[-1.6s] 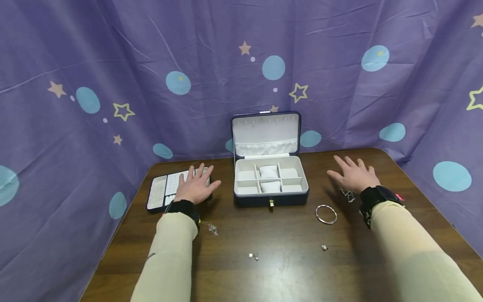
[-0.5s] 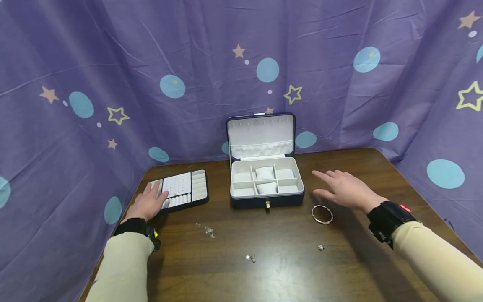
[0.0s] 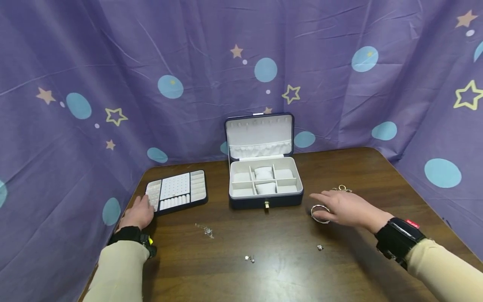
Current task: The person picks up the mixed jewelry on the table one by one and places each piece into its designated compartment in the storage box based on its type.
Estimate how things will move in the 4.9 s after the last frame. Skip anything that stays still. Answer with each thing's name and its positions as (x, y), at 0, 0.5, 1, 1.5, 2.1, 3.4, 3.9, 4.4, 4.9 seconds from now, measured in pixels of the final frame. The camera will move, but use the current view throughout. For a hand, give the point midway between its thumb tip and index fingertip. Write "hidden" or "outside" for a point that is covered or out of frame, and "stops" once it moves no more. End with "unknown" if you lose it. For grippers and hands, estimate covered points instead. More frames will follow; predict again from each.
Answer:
left hand: (142, 201) (139, 207) (139, 212) (139, 214) (141, 215) (139, 211) (143, 207) (140, 207) (139, 207)
right hand: (307, 205) (313, 238) (314, 250) (316, 250) (311, 248) (311, 245) (311, 241) (309, 233) (310, 227)

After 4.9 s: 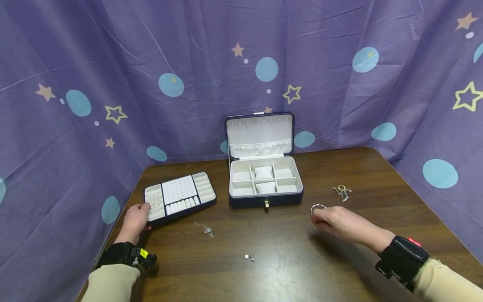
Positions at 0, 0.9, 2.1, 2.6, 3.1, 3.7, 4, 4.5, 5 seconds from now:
navy jewelry tray with white compartments: (180, 197) (179, 194) (208, 188) (224, 202) (235, 216) (250, 226) (255, 227) (264, 233) (271, 230)
small silver earring: hidden (311, 211) (309, 204) (308, 205) (305, 208) (298, 216) (295, 220) (291, 224) (290, 227)
left hand: (139, 206) (138, 203) (169, 190) (184, 195) (196, 202) (210, 208) (215, 211) (223, 215) (231, 217)
right hand: (310, 226) (310, 217) (307, 203) (306, 205) (304, 208) (296, 215) (291, 219) (287, 222) (286, 226)

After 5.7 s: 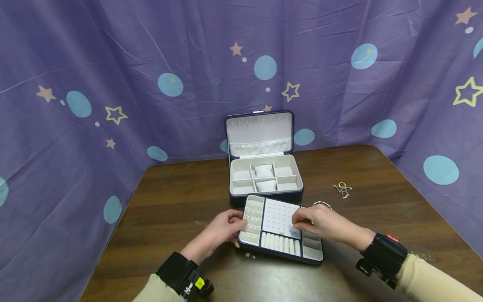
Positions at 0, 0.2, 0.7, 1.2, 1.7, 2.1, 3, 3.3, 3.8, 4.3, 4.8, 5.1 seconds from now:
navy jewelry tray with white compartments: (281, 227) (284, 227) (289, 230) (291, 232) stops
small silver earring: (293, 228) (296, 229) (298, 230) (301, 231) (302, 234) (302, 235) (303, 235) (303, 235) (304, 237) (309, 236) (306, 237) (305, 236)
left hand: (240, 218) (242, 220) (247, 225) (249, 230) (247, 237) stops
right hand: (288, 226) (291, 226) (294, 228) (296, 228) (297, 233) (299, 235) (298, 236) (298, 236) (299, 236) (309, 235) (303, 236) (300, 235)

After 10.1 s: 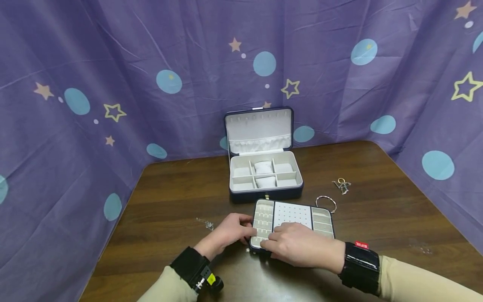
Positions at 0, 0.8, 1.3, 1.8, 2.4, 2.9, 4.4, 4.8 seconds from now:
left hand: (252, 227) (251, 229) (249, 248) (240, 247) (243, 232) (246, 220) (255, 213) (266, 218)
right hand: (263, 253) (281, 253) (284, 254) (284, 255) (286, 259) (303, 239) (332, 229) (331, 229)

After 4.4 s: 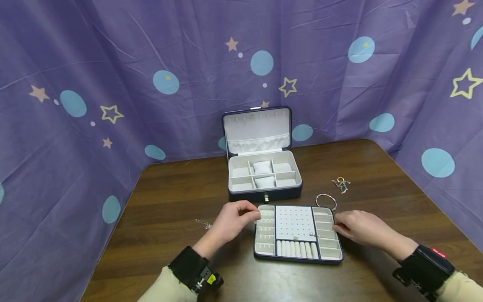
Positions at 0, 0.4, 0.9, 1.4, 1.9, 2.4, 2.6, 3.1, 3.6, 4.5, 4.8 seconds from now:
small silver earring: hidden hidden hidden hidden (288, 231) (292, 233) (294, 234) (297, 235) (298, 235) (303, 235) (303, 235)
left hand: (254, 214) (265, 219) (274, 226) (278, 229) (283, 227) (287, 230) (289, 231) (292, 233) (292, 234) (296, 231) (299, 231)

